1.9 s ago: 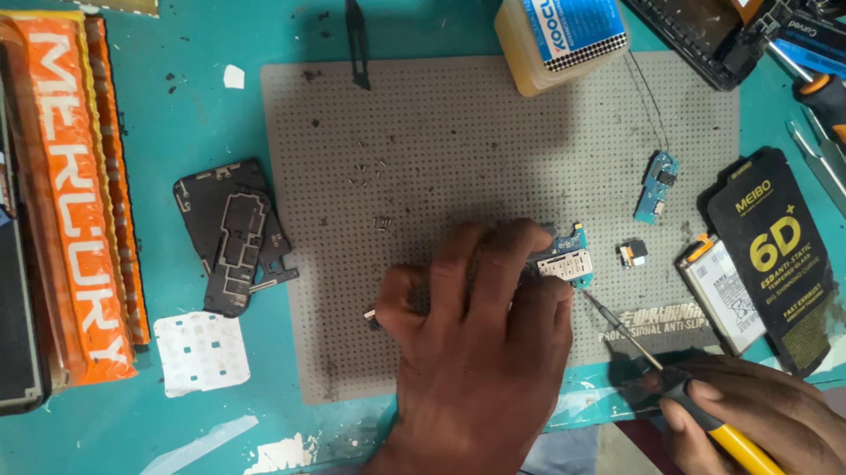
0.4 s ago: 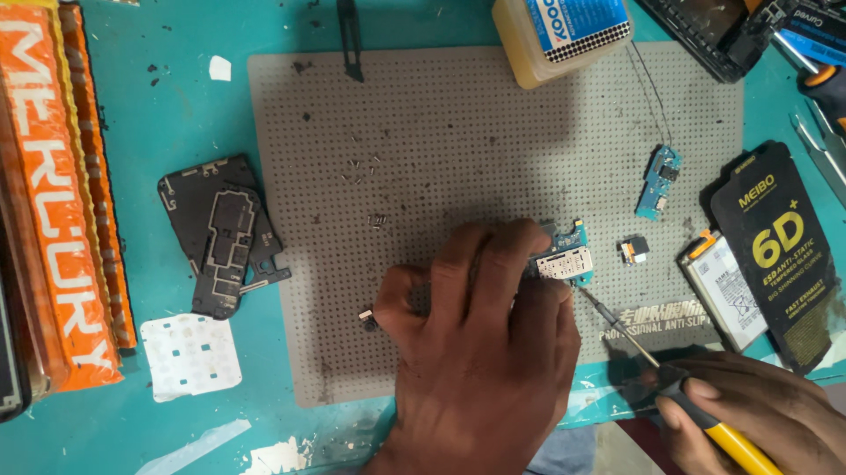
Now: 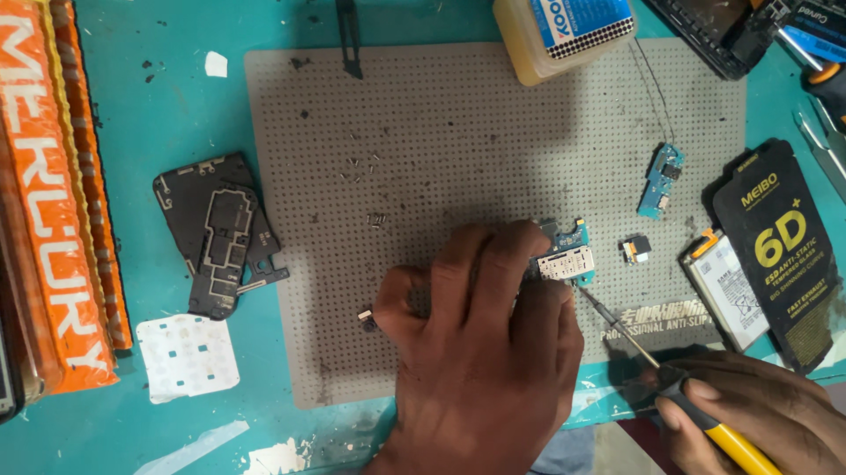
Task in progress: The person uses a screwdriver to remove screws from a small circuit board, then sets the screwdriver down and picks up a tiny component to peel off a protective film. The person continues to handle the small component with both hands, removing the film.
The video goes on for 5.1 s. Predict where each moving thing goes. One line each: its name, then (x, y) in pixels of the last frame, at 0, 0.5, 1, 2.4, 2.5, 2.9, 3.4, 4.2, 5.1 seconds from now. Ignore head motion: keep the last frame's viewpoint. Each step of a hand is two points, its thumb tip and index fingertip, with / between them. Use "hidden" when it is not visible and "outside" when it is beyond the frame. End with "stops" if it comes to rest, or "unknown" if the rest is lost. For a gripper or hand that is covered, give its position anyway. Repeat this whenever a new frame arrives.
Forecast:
yellow-handled soldering iron: (698, 416) (697, 416) (696, 419) (694, 420) (692, 418) (690, 420) (690, 417) (688, 416) (702, 395)
left hand: (561, 304)/(540, 305) (564, 296)/(541, 298) (568, 305)/(553, 297) (560, 296)/(549, 293) (562, 296)/(551, 293) (562, 298)/(549, 290) (562, 302)/(550, 287) (563, 304)/(554, 290) (575, 335)/(584, 310)
right hand: (658, 407)/(694, 378) (660, 412)/(686, 379) (657, 411)/(685, 380) (657, 421)/(680, 383) (659, 418)/(685, 383) (656, 417)/(685, 384) (657, 414)/(690, 380) (654, 409)/(689, 378) (665, 381)/(701, 357)

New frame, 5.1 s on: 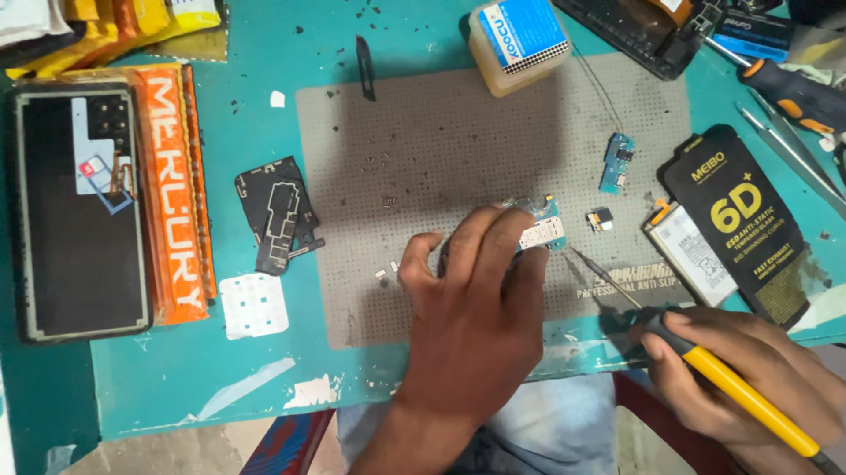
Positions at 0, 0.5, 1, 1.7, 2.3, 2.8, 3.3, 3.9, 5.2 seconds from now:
yellow-handled soldering iron: (687, 350) (685, 352) (677, 355) (671, 352) (690, 350) (750, 381) (739, 369) (719, 358) (721, 390)
left hand: (532, 271)/(536, 250) (530, 288)/(541, 261) (540, 273)/(536, 261) (534, 267)/(537, 243) (538, 270)/(537, 235) (548, 333)/(543, 303) (547, 318)/(538, 308) (551, 330)/(545, 308) (628, 391)/(626, 389)
right hand: (656, 342)/(681, 314) (647, 341)/(674, 316) (640, 354)/(662, 324) (636, 347)/(653, 323) (665, 352)/(698, 322) (711, 379)/(721, 364) (709, 362)/(736, 335) (691, 355)/(717, 318) (675, 405)/(678, 353)

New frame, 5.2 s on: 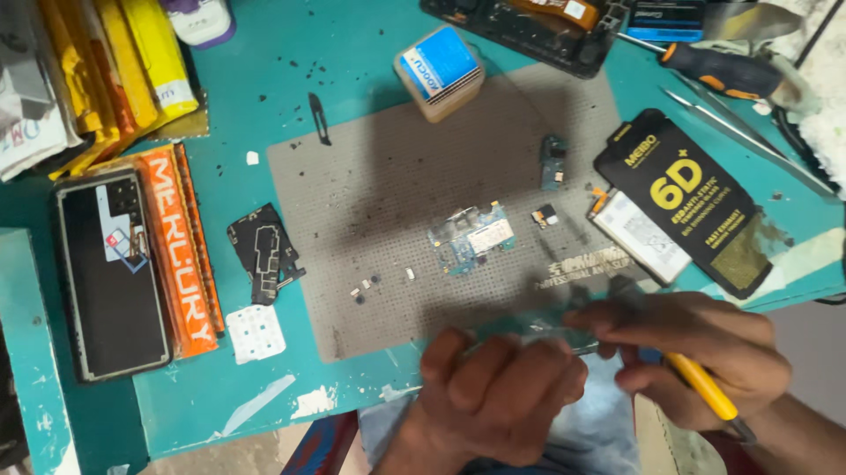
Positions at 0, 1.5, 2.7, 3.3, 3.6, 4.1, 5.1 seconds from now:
yellow-handled soldering iron: (661, 351) (657, 337) (663, 321) (630, 337) (619, 334) (630, 330) (594, 328)
left hand: (561, 359)/(557, 356) (626, 380)/(629, 354) (468, 237)/(460, 225) (467, 228)/(456, 232) (464, 225)/(459, 238) (478, 237)/(462, 235) (439, 268)/(432, 263)
right hand: (620, 370)/(620, 321) (641, 361)/(633, 354) (653, 313)/(652, 265) (658, 330)/(660, 287) (646, 334)/(648, 296) (636, 332)/(639, 302) (581, 348)/(562, 325)

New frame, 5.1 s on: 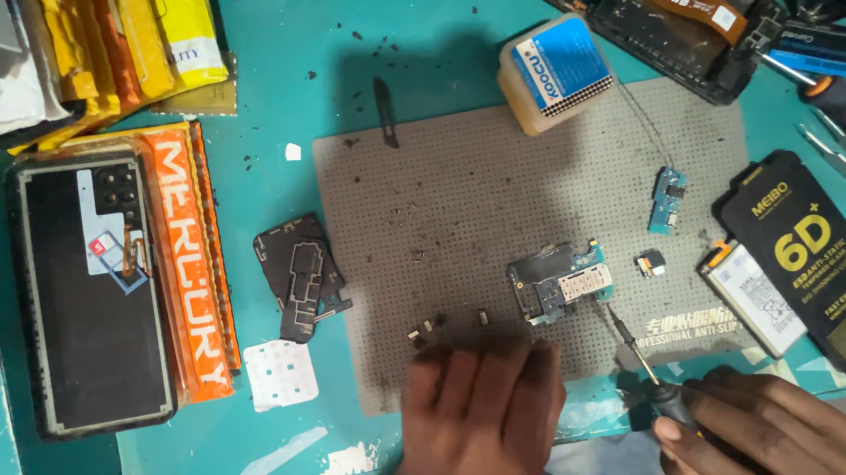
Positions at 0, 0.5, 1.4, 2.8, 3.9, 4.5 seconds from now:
yellow-handled soldering iron: (687, 422) (719, 410) (696, 397) outside outside outside
left hand: (541, 357)/(537, 354) (433, 375)/(407, 369) (487, 378)/(489, 375) (509, 383)/(509, 378) (589, 333)/(613, 325) (347, 223)/(339, 209)
right hand: (661, 437)/(653, 417) (695, 422)/(697, 411) (685, 408)/(674, 389) outside outside outside

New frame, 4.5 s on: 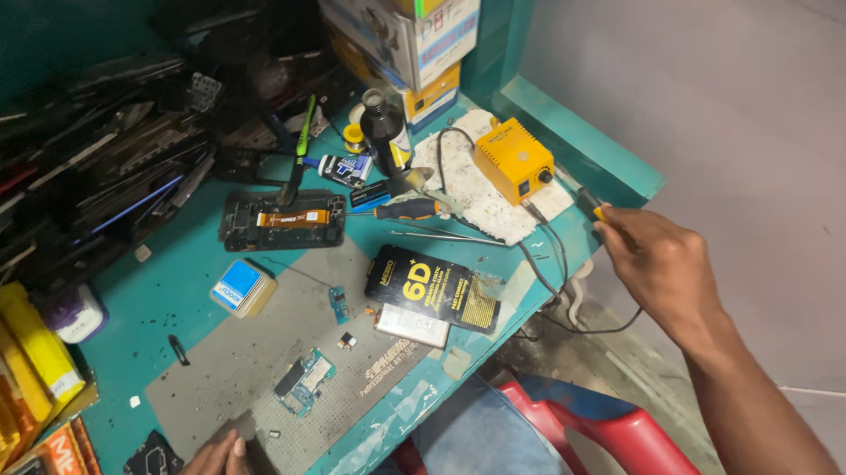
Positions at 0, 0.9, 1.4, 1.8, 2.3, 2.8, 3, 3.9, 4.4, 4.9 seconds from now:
yellow-handled soldering iron: (596, 210) (590, 207) (570, 193) hidden hidden hidden hidden hidden hidden hidden
tiny black and silver component: (274, 433) (274, 433) (274, 433) (274, 433) (274, 433) (274, 433) (274, 433) (274, 433) (274, 433) (314, 423)
left hand: (242, 431)/(234, 425) (244, 427)/(231, 422) (244, 432)/(232, 426) (239, 446)/(234, 439) outside/(247, 471) outside outside outside outside/(235, 454) (266, 463)/(253, 453)
right hand: (601, 227)/(609, 211) (596, 223)/(599, 207) (580, 211)/(578, 193) (566, 214)/(566, 191) (547, 222)/(538, 201) (373, 433)/(345, 423) (332, 461)/(305, 445) outside (355, 457)/(327, 445) (394, 403)/(386, 388)

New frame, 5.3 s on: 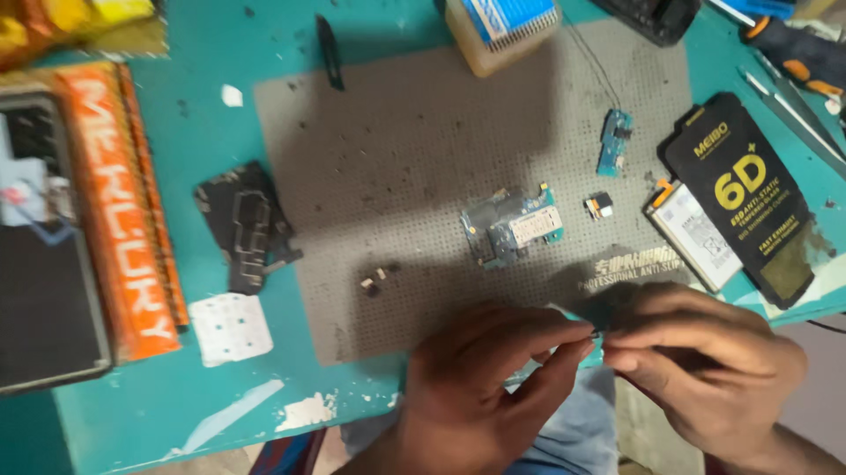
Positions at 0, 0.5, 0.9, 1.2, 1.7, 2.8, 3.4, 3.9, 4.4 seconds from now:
left hand: (579, 356)/(572, 332) (568, 342)/(559, 313) (565, 339)/(566, 315) (566, 337)/(568, 316) (561, 339)/(573, 317) (566, 338)/(572, 320) (567, 341)/(573, 315) (565, 341)/(571, 308) (573, 343)/(572, 313)
right hand: (610, 349)/(619, 331) (617, 335)/(622, 314) (607, 348)/(617, 323) (606, 350)/(615, 326) (607, 369)/(622, 344) (605, 380)/(614, 350) (600, 380)/(610, 348) (601, 380)/(608, 345) (603, 365)/(620, 340)

